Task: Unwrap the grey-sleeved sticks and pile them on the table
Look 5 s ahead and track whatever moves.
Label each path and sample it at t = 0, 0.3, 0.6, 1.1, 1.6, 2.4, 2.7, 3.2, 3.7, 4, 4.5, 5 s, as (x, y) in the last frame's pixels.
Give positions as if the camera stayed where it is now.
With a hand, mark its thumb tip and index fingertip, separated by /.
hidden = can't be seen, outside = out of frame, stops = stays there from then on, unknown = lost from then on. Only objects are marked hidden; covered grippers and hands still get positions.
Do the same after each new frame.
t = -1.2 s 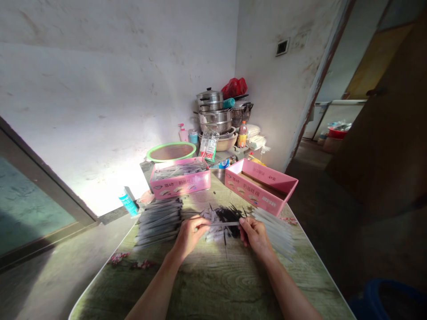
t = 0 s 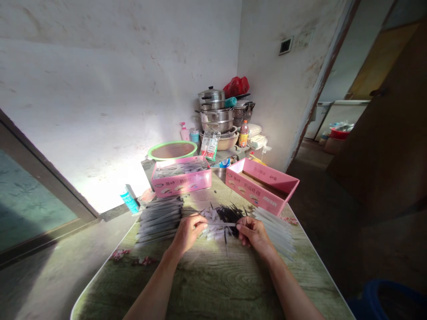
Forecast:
grey-sleeved stick: (222, 225) (221, 225) (221, 225) (220, 222) (221, 222) (222, 224) (211, 216) (212, 212) (223, 225) (265, 212) hidden hidden
left hand: (205, 225)/(208, 226) (205, 225)/(208, 226) (206, 225)/(208, 226) (204, 224)/(206, 224) (205, 224)/(207, 224) (206, 225)/(208, 225) (196, 218)/(200, 219) (197, 217)/(200, 218) (206, 222)/(208, 222) (208, 223)/(213, 223) (208, 222)/(212, 220) (130, 238)/(133, 235)
right hand: (236, 223)/(239, 229) (237, 223)/(239, 230) (237, 222)/(239, 231) (240, 223)/(243, 226) (237, 223)/(234, 225) (238, 224)/(238, 230) (252, 217)/(253, 223) (246, 225)/(244, 227) (238, 226)/(234, 228) (270, 215)/(268, 215) unknown

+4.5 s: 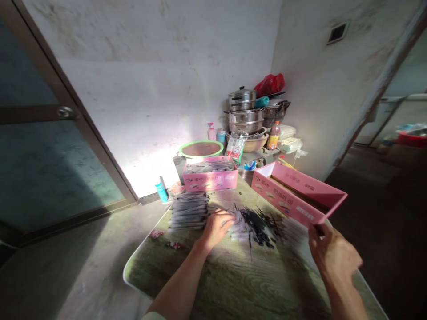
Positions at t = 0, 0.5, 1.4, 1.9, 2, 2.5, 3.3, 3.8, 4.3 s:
grey-sleeved stick: hidden (184, 224) (196, 229) (237, 218) (248, 221) (249, 230) (247, 230) (247, 232) (248, 234)
left hand: (233, 221)/(237, 220) (165, 222)/(168, 220) (183, 236)/(187, 238) (221, 219)/(223, 220) (230, 222)/(233, 222) (231, 228)/(235, 228) (230, 227)/(233, 227) (230, 228)/(233, 229) (231, 230)/(235, 230)

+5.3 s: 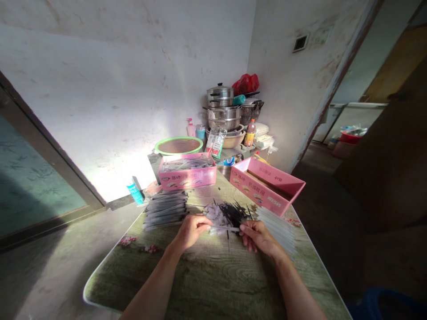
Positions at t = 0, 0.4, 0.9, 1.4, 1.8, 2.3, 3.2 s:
grey-sleeved stick: (225, 228) (226, 230) (225, 230) (222, 222) (223, 222) (222, 223) (217, 217)
left hand: (209, 227)/(212, 227) (209, 229)/(213, 229) (208, 228)/(212, 229) (205, 224)/(208, 224) (206, 224)/(209, 223) (207, 225)/(210, 224) (203, 220)/(207, 219)
right hand: (240, 226)/(242, 235) (240, 233)/(243, 233) (239, 227)/(242, 238) (244, 224)/(247, 227) (240, 221)/(236, 219) (238, 222)/(234, 226) (247, 221)/(245, 224)

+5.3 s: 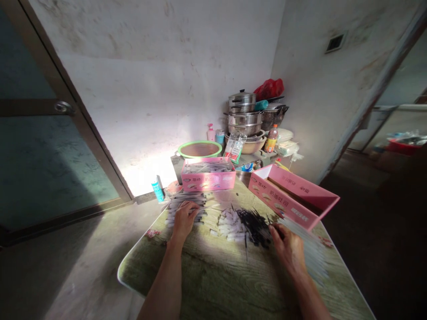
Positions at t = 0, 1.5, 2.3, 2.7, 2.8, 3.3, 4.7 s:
grey-sleeved stick: (189, 211) (239, 233) (241, 235) (241, 235) (240, 234) (237, 229) (240, 233)
left hand: (197, 210)/(200, 210) (225, 228)/(230, 228) (225, 230)/(230, 230) (225, 229)/(229, 230) (224, 229)/(229, 230) (223, 226)/(227, 226) (226, 229)/(232, 226)
right hand: (270, 227)/(268, 229) (253, 236)/(255, 244) (254, 240)/(257, 245) (255, 240)/(257, 246) (256, 241)/(259, 243) (261, 233)/(260, 234) (254, 234)/(255, 243)

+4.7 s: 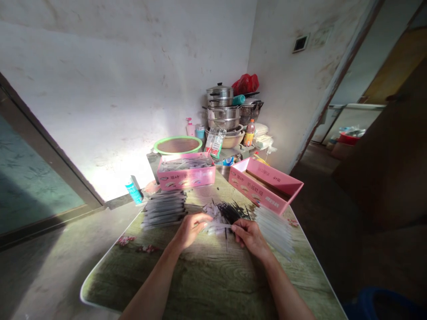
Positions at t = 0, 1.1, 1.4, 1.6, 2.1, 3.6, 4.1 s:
grey-sleeved stick: hidden hidden (163, 215) (166, 216) (185, 214) (219, 225) (219, 226)
left hand: (206, 224)/(212, 221) (180, 209)/(185, 207) (153, 217)/(158, 213) (157, 220)/(159, 215) (179, 217)/(182, 215) (203, 225)/(204, 225) (202, 225)/(205, 224)
right hand: (231, 226)/(233, 233) (251, 217)/(251, 217) (245, 220)/(245, 219) (245, 220)/(245, 218) (238, 220)/(237, 224) (235, 222)/(235, 232) (234, 225)/(236, 233)

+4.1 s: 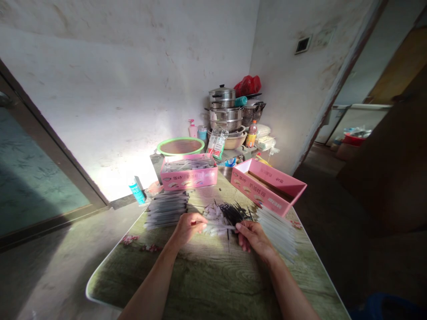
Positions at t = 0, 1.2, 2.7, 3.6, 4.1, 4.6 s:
grey-sleeved stick: (222, 227) (222, 227) (209, 216) (275, 213) (282, 221) hidden
left hand: (205, 226)/(207, 225) (204, 226)/(206, 226) (197, 218)/(199, 219) (207, 222)/(213, 222) (204, 221)/(208, 216) (147, 210)/(149, 203)
right hand: (236, 226)/(238, 234) (236, 228)/(239, 234) (254, 220)/(251, 225) (284, 215)/(284, 217) (290, 224)/(289, 224) (266, 215)/(264, 216)

